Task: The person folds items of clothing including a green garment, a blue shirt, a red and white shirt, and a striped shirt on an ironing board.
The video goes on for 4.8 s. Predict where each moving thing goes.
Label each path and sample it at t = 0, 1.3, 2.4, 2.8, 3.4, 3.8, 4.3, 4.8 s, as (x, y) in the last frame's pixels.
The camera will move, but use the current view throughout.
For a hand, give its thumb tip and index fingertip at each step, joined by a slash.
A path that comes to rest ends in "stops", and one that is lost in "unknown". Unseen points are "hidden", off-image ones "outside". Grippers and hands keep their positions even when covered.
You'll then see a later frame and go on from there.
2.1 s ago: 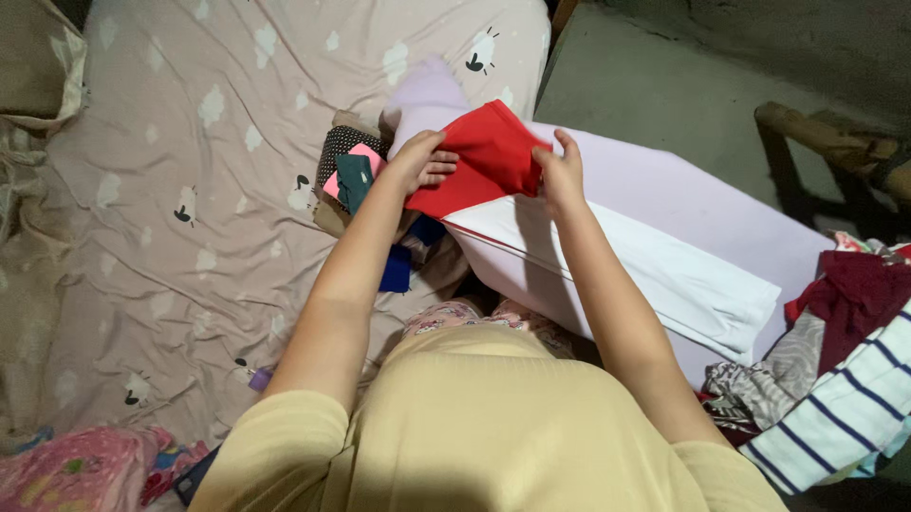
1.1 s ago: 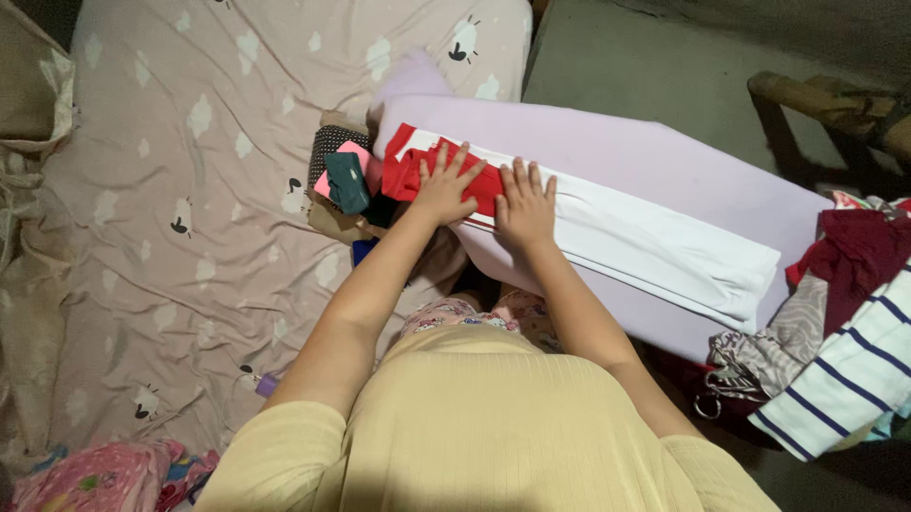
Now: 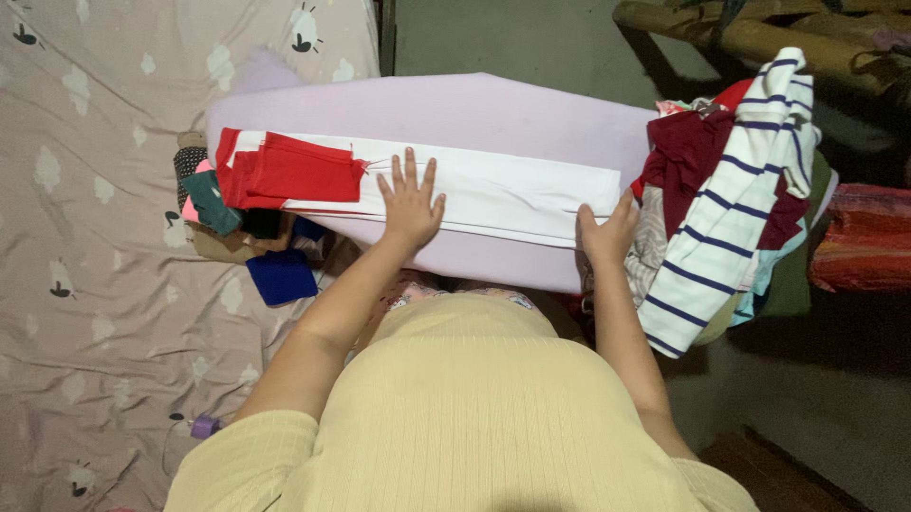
red and white shirt: (420, 186) (382, 199) (373, 202) (402, 206) (392, 203) (389, 205) (403, 203) (396, 198)
left hand: (443, 197)/(433, 159) (458, 207)/(449, 176) (462, 224)/(450, 197) (462, 184)/(497, 190) (418, 218)/(403, 188) (419, 213)/(410, 188) (412, 247)/(418, 170) (408, 254)/(414, 166)
right hand: (586, 210)/(630, 190) (438, 214)/(444, 173) (498, 218)/(507, 215) (478, 207)/(478, 198) (435, 227)/(434, 192) (430, 228)/(427, 194) (444, 225)/(456, 175) (458, 232)/(504, 191)

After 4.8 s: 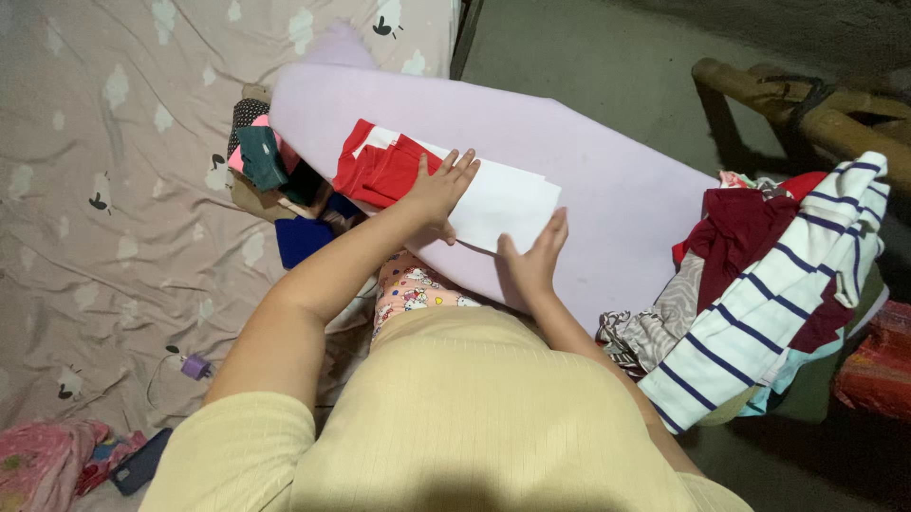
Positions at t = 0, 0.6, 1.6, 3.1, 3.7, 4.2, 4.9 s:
red and white shirt: (448, 188) (551, 208) (502, 213) (225, 248) (315, 335) stops
white shirt with navy stripes: (773, 284) (773, 284) (773, 284) (773, 284) (773, 284) (773, 284) (761, 320)
left hand: (445, 246)/(475, 160) (551, 216)/(552, 189) (477, 233)/(465, 191) (279, 227)/(245, 212) (309, 222)/(308, 208) (434, 241)/(441, 233) (609, 332)/(648, 332)
right hand: (503, 238)/(560, 209) (589, 223)/(633, 199) (462, 219)/(463, 184) (326, 239)/(343, 214) (389, 249)/(390, 234) (564, 283)/(577, 271) (671, 385)/(684, 386)

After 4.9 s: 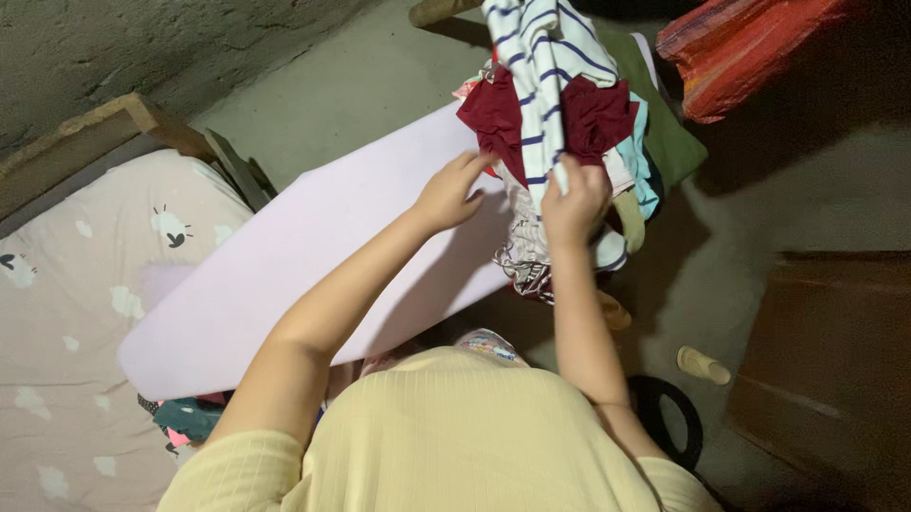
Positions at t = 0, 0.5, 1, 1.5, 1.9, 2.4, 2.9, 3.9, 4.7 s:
white shirt with navy stripes: (544, 71) (548, 125) (457, 147) (323, 153) (367, 260) (360, 218) (279, 62) (384, 219) (377, 223)
left hand: (478, 194)/(493, 164) (490, 170)/(497, 160) (261, 87)/(254, 88) (102, 320)/(67, 307) (290, 353)/(286, 342) (270, 289)/(272, 286) unknown
right hand: (555, 176)/(561, 165) (575, 211)/(568, 207) (579, 110)/(565, 98) (494, 104)/(499, 108) (537, 195)/(526, 186) (495, 152)/(495, 134) outside (516, 188)/(525, 155) (413, 267)/(400, 239)

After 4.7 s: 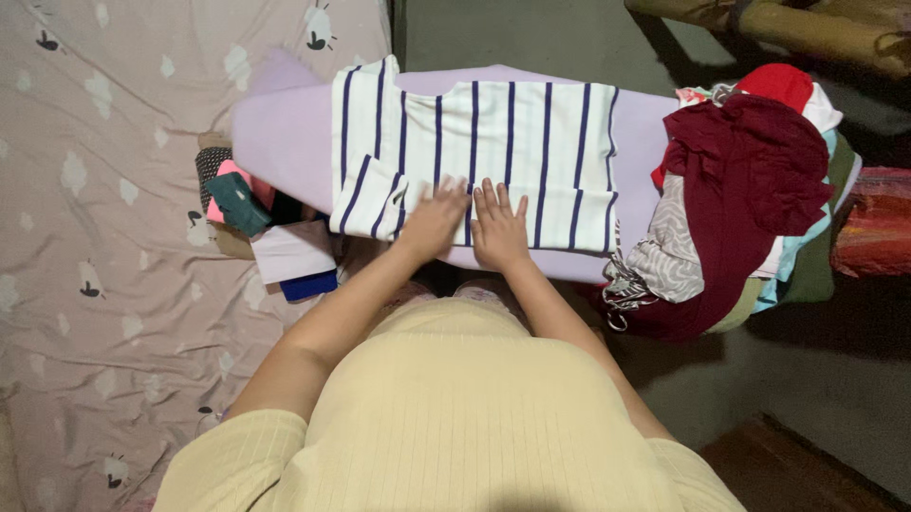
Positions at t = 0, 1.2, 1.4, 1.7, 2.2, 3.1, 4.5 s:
white shirt with navy stripes: (477, 159) (492, 161) (494, 161) (495, 166) (502, 172) (503, 184) (482, 193)
left hand: (449, 221)/(465, 195) (371, 221)/(357, 221) (367, 224)/(353, 217) (421, 232)/(415, 198) (432, 234)/(424, 204) (493, 112)/(485, 104) (350, 173)/(355, 165)
right hand: (476, 221)/(482, 187) (406, 180)/(415, 174) (400, 178)/(399, 159) (429, 227)/(427, 190) (574, 211)/(584, 182) (627, 115)/(639, 105) (636, 165)/(635, 162)

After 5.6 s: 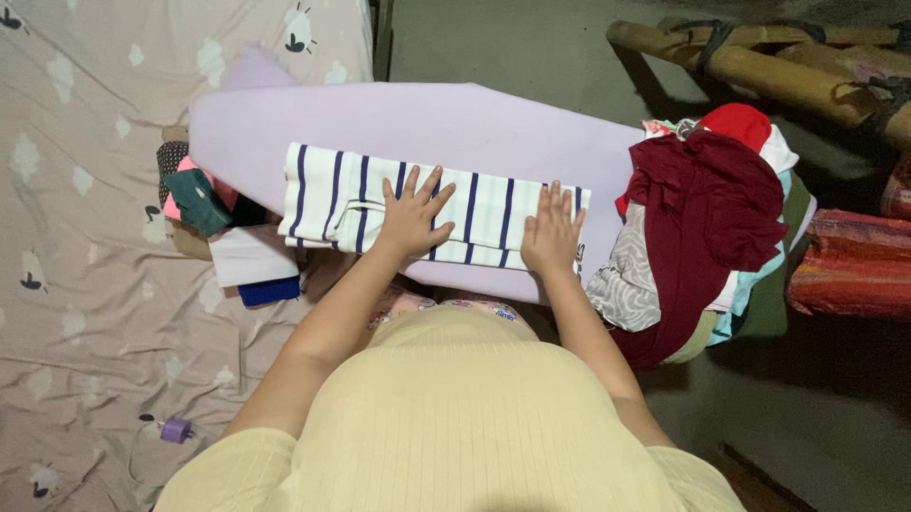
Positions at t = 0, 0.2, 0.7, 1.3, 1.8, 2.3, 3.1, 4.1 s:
white shirt with navy stripes: (438, 208) (440, 209) (434, 209) (400, 203) (399, 198) (402, 202) (377, 212) (367, 212)
left hand: (450, 226)/(452, 186) (452, 226)/(454, 188) (524, 241)/(522, 211) (458, 226)/(457, 181) (458, 252)/(467, 176) (447, 264)/(465, 177) (451, 227)/(438, 213) (400, 259)/(413, 172)
right hand: (530, 217)/(547, 187) (548, 221)/(570, 195) (537, 237)/(572, 214) (479, 213)/(487, 181) (480, 174)/(495, 143) (463, 237)/(467, 203) (455, 251)/(478, 213) (413, 212)/(418, 172)

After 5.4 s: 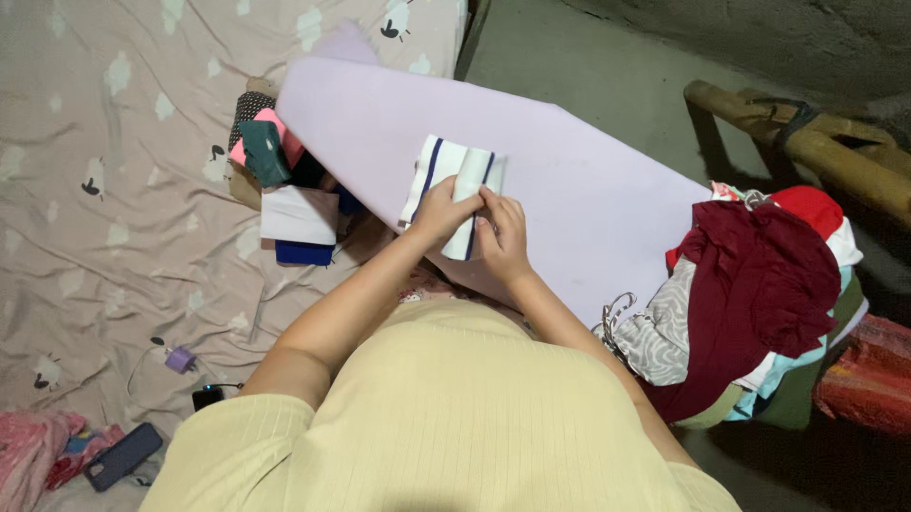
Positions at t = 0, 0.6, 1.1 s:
white shirt with navy stripes: (453, 192) (458, 168) (462, 176)
left hand: (483, 197)/(476, 186) (439, 172)/(425, 142) (455, 180)/(428, 183)
right hand: (481, 222)/(488, 186) (444, 188)/(444, 154) (480, 162)/(499, 128)

